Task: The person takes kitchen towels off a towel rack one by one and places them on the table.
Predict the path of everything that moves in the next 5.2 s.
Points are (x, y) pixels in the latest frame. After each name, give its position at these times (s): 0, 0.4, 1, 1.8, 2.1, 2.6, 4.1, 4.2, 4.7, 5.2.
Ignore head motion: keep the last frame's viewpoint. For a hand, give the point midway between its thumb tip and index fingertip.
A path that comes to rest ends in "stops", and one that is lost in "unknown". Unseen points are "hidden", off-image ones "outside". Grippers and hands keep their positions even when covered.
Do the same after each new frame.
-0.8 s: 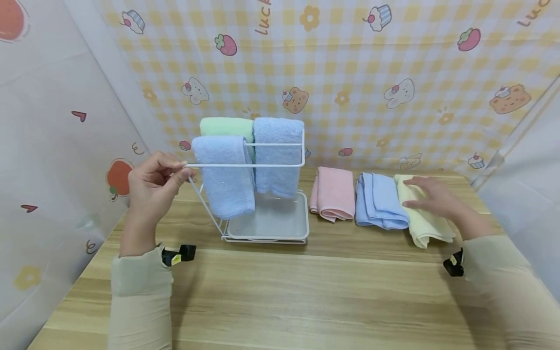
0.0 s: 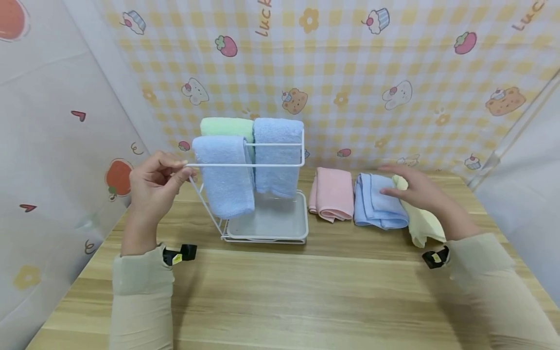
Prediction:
left hand: (185, 168) (185, 169) (184, 168) (185, 168) (185, 170) (195, 184) stops
right hand: (378, 181) (361, 169) (332, 146) (271, 127) (249, 129) (225, 134) (229, 144) (229, 143) (229, 139) (229, 133)

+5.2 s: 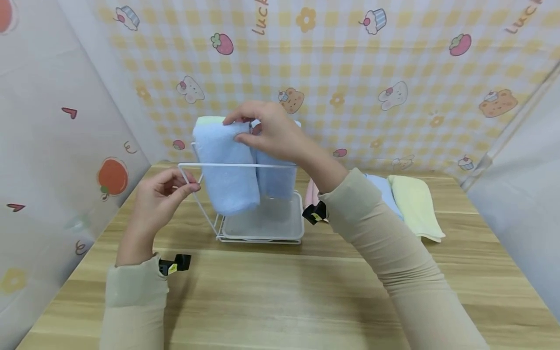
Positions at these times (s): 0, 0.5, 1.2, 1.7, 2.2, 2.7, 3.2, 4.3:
light blue towel: (227, 167) (237, 160) (268, 145) (280, 133) (303, 108) (333, 97) (355, 126) (349, 221)
right hand: (225, 132) (242, 123) (289, 112) (314, 105) (347, 90) (384, 86) (396, 101) (363, 188)

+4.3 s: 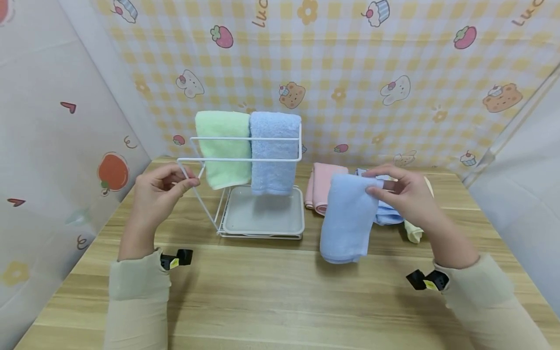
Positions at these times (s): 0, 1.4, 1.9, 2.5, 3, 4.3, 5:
light blue towel: (349, 218) (327, 233) (329, 237) (330, 240) stops
right hand: (364, 184) (337, 197) (336, 203) (333, 209) (334, 210) (320, 161) (298, 123)

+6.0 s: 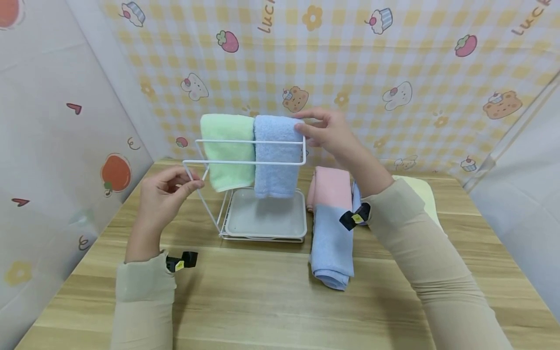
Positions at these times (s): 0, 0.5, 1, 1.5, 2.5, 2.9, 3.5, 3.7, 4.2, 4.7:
fluffy blue towel: (278, 156) (278, 155) (281, 151) (281, 146) (298, 109) (314, 100) (339, 95) (346, 96) (367, 105) (384, 126)
right hand: (289, 121) (282, 121) (283, 115) (286, 114) (325, 92) (344, 91) (367, 91) (374, 93) (396, 101) (407, 119)

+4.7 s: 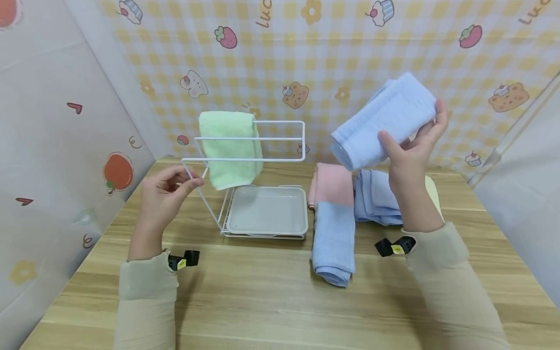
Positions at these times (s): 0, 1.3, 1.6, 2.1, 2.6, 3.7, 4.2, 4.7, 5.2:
fluffy blue towel: (385, 122) (392, 197) (388, 211) (382, 233) (376, 242) (371, 248) stops
right hand: (409, 114) (413, 186) (404, 198) (391, 215) (384, 224) (398, 213) (389, 194) (370, 178) (354, 165)

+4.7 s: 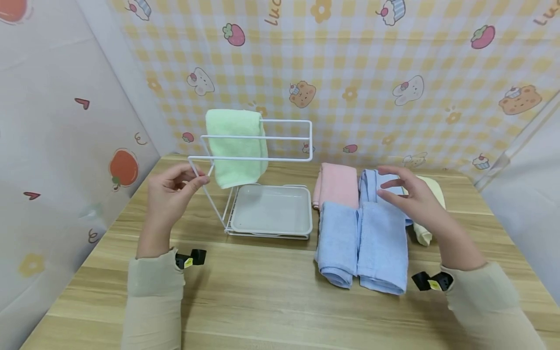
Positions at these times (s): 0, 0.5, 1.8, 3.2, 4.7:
light green towel: (237, 148) (237, 148) (237, 148) (237, 148) (251, 146)
right hand: (377, 179) (361, 166) (301, 110) (241, 108) (254, 119)

